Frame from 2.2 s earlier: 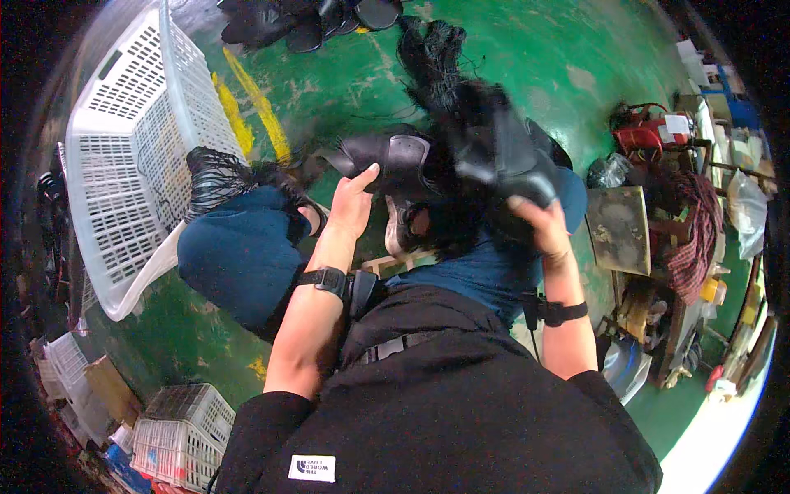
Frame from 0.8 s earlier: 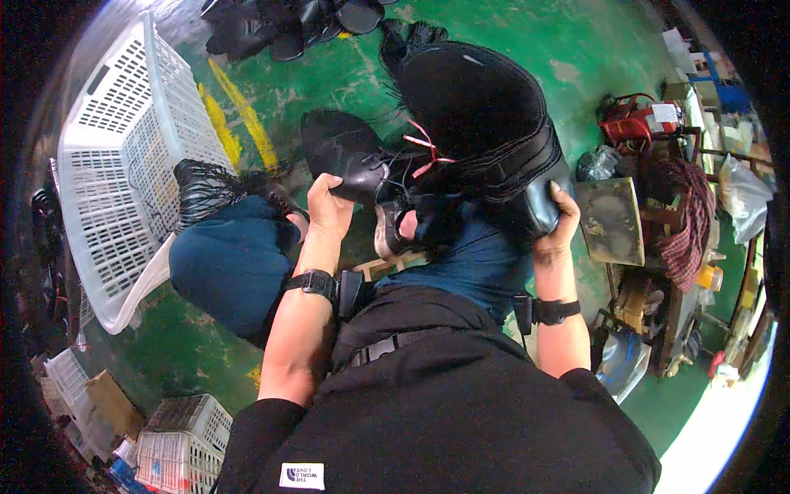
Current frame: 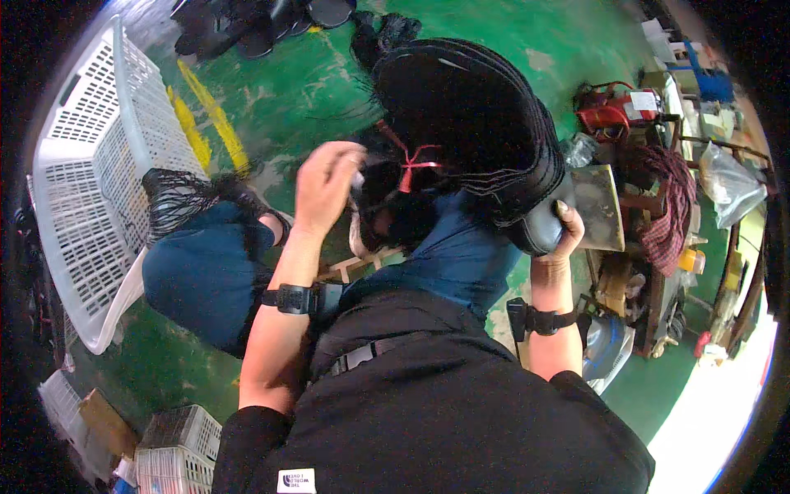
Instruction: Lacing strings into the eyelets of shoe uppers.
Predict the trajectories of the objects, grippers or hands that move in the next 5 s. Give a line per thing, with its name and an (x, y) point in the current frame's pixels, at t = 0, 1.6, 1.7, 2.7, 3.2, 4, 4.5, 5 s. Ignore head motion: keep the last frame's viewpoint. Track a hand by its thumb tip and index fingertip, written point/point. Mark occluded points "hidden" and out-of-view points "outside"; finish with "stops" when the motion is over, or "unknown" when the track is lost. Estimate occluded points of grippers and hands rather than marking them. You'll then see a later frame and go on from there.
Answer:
stack of black shoe uppers: (475, 130) (445, 94) (437, 96) (328, 210) (330, 222) (321, 223) stops
laced black shoe upper: (377, 179) (299, 171) (299, 171) hidden hidden hidden hidden hidden
red string: (407, 163) (380, 168) (401, 156) (426, 242) (428, 248) (426, 246) (422, 237) (416, 271)
left hand: (349, 159)/(352, 152) (366, 184)/(363, 138) (385, 197)/(389, 149) (263, 182)/(240, 160) (291, 202)/(255, 167) (215, 223)/(188, 205) (132, 198)/(130, 191) (204, 227)/(194, 212)
right hand: (564, 212)/(551, 191) (590, 187)/(558, 135) (582, 195)/(551, 137) (310, 328)/(317, 308) (447, 279)/(432, 247) (450, 212)/(437, 199) (443, 194)/(428, 178) (447, 81)/(446, 120)

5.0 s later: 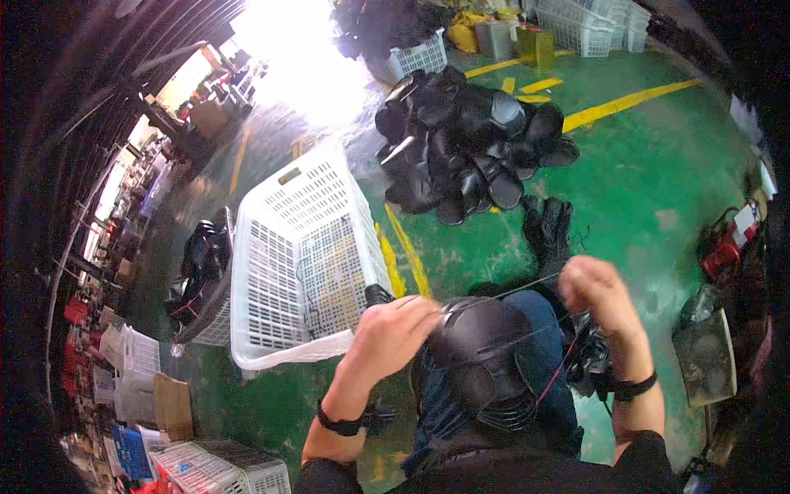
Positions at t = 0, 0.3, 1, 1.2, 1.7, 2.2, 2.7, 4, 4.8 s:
black leather shoe upper: (484, 348) (484, 348) (484, 348) (484, 348) (499, 342) (501, 332) (492, 332) (471, 337) (486, 347)
black shoelace: (512, 290) (534, 306) (573, 336) (541, 363) (521, 356) (518, 354) (500, 349) (468, 376) (494, 369)
left hand: (439, 320)/(435, 311) (447, 338)/(444, 334) (505, 360)/(498, 356) (526, 369)/(518, 365) (491, 375)/(499, 358) (504, 368)/(504, 358) (496, 370)/(491, 369) (463, 373)/(458, 371) (220, 290)/(230, 299)
right hand: (569, 268)/(569, 291) (618, 289)/(620, 302) (657, 319)/(662, 309) (552, 366)/(546, 340) (527, 363)/(528, 366) (523, 362)/(528, 364) (516, 365)/(517, 348) (491, 373)/(488, 352) (705, 270)/(697, 269)

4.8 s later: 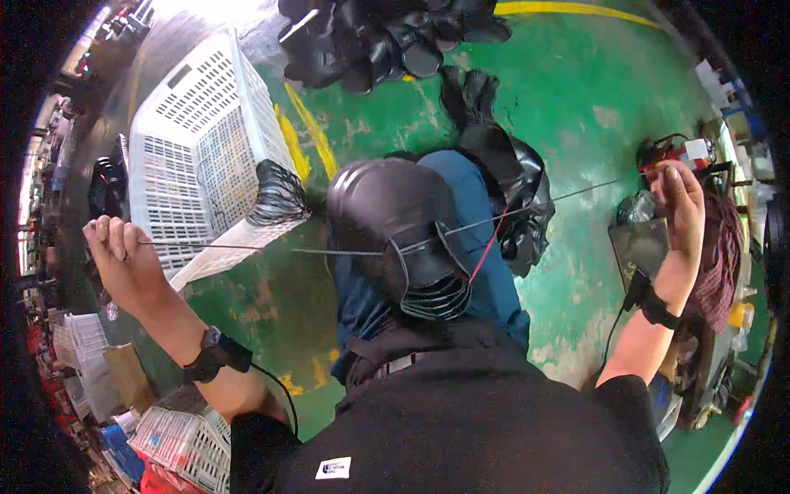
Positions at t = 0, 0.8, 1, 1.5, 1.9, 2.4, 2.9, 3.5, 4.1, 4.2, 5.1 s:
black leather shoe upper: (397, 220) (397, 220) (393, 221) (389, 220) (383, 218) (406, 222) (413, 211) (418, 198) (422, 204) (417, 202) (417, 219)
black shoelace: (413, 247) (455, 240) (407, 244) (399, 272) (381, 264) (414, 252) (469, 244) (462, 246) (439, 233) (447, 235) (443, 242)
left hand: (90, 227)/(99, 233) (396, 251)/(368, 243) (397, 283)/(386, 270) (386, 297)/(385, 268) (342, 259)/(343, 254) (334, 240)/(345, 224) (455, 253)/(473, 225) (433, 232)/(440, 208) (428, 233)/(428, 225) (435, 241)/(432, 236) (415, 280)/(413, 243)
right hand: (668, 169)/(658, 165) (475, 164)/(464, 165) (425, 246)/(428, 241) (410, 273)/(415, 268) (411, 257)/(411, 236) (451, 266)/(460, 247) (473, 247)/(462, 253) (519, 212)/(503, 216) (445, 250)/(454, 238) (456, 240)/(456, 240) (592, 186)/(578, 178)

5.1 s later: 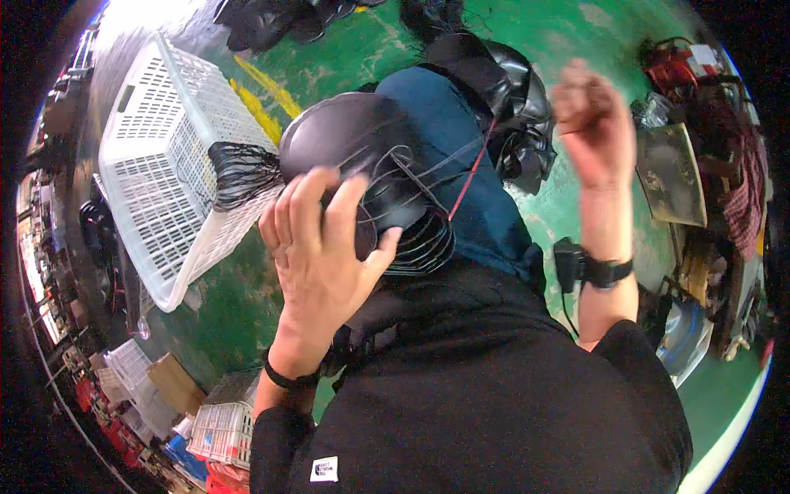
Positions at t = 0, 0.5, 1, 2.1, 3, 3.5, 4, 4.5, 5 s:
black leather shoe upper: (364, 158) (346, 164) (337, 165) (340, 155) stops
black shoelace: (413, 175) (368, 200) (356, 218) (395, 208) (392, 201) (380, 167) (377, 49) (419, 189) (441, 195)
left hand: (384, 229)/(363, 189) (350, 244)/(343, 229) (348, 250)/(344, 228) (179, 291)/(193, 286) (308, 238)/(315, 226) (257, 66)/(358, 39) (415, 200)/(406, 125) (394, 206)/(399, 219) (392, 193)/(399, 193)
right hand: (592, 80)/(572, 71) (387, 227)/(374, 216) (371, 233)/(361, 213) (509, 150)/(508, 153) (481, 189)/(470, 167) (393, 85)/(406, 88) (368, 5)/(366, 99) (448, 176)/(431, 151) (478, 170)/(474, 194)

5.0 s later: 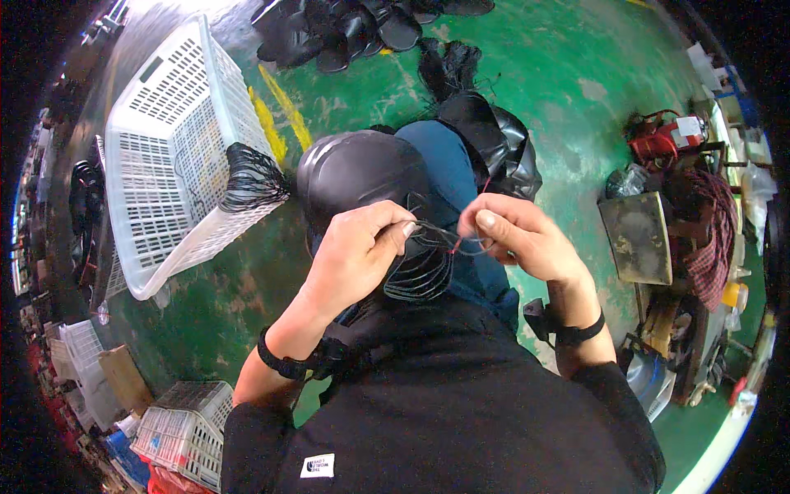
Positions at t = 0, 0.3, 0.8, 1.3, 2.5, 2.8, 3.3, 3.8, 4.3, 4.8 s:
stack of black shoe uppers: (370, 195) (370, 195) (370, 195) (370, 195) (370, 195) (370, 195) (370, 195) (354, 206) (375, 206) (368, 204)
black leather shoe upper: (368, 183) (368, 183) (368, 183) (368, 183) (368, 183) (368, 183) (373, 203) (464, 224) (545, 197) (507, 196)
black shoelace: (442, 235) (449, 220) (413, 224) (416, 233) (434, 224) (436, 224) (404, 227) hidden hidden hidden
left hand: (403, 226)/(408, 227) (406, 229)/(408, 228) (409, 235)/(400, 246) (414, 248)/(400, 256) (409, 244)/(409, 250) (410, 247)/(414, 238) (316, 232)/(320, 209) (338, 273)/(362, 258) (343, 278)/(369, 265) (246, 238)/(253, 225)
right hand: (482, 216)/(474, 236) (507, 223)/(493, 243) (427, 270)/(428, 256) (416, 230)/(422, 219) (443, 218)/(435, 214) (462, 204)/(452, 205) (401, 286)/(421, 280) (514, 227)/(508, 238) (552, 230)/(545, 235) (592, 163)/(578, 159)

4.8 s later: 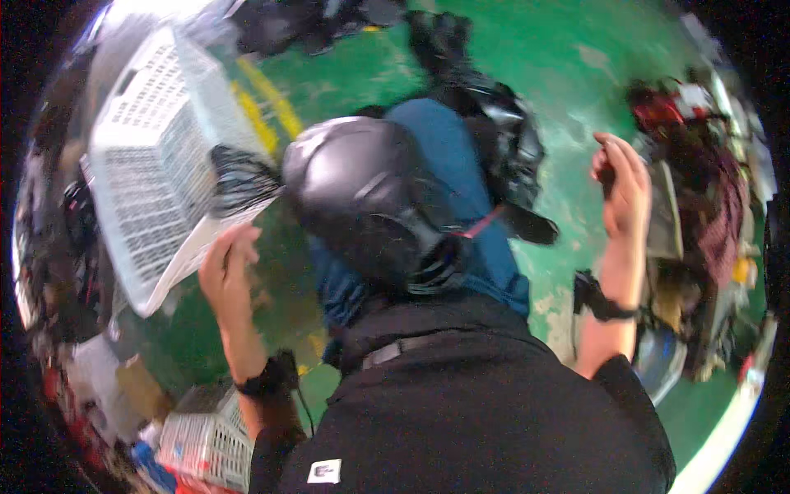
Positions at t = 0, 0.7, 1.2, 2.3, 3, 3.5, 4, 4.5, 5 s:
stack of black shoe uppers: (368, 200) (368, 200) (368, 200) (391, 192) (394, 185) (396, 185) (386, 176) (375, 189) (374, 204)
black shoelace: hidden hidden (396, 181) (434, 186) (432, 186) (431, 188) (437, 192) (407, 230) (387, 212)
left hand: (243, 241)/(248, 227) (227, 158)/(222, 159) (354, 196)/(352, 175) (408, 217)/(404, 191) (410, 213)/(408, 189) (417, 209)/(411, 192) (431, 204)/(428, 197) (400, 234)/(396, 232) (404, 290)/(378, 233)
right hand: (609, 144)/(594, 139) (489, 423)/(448, 425) (407, 186)/(396, 164) (448, 180)/(451, 182) (448, 186)/(449, 185) (449, 187)/(449, 178) (450, 194)/(452, 188) (424, 236)/(420, 217) (413, 219)/(415, 209)

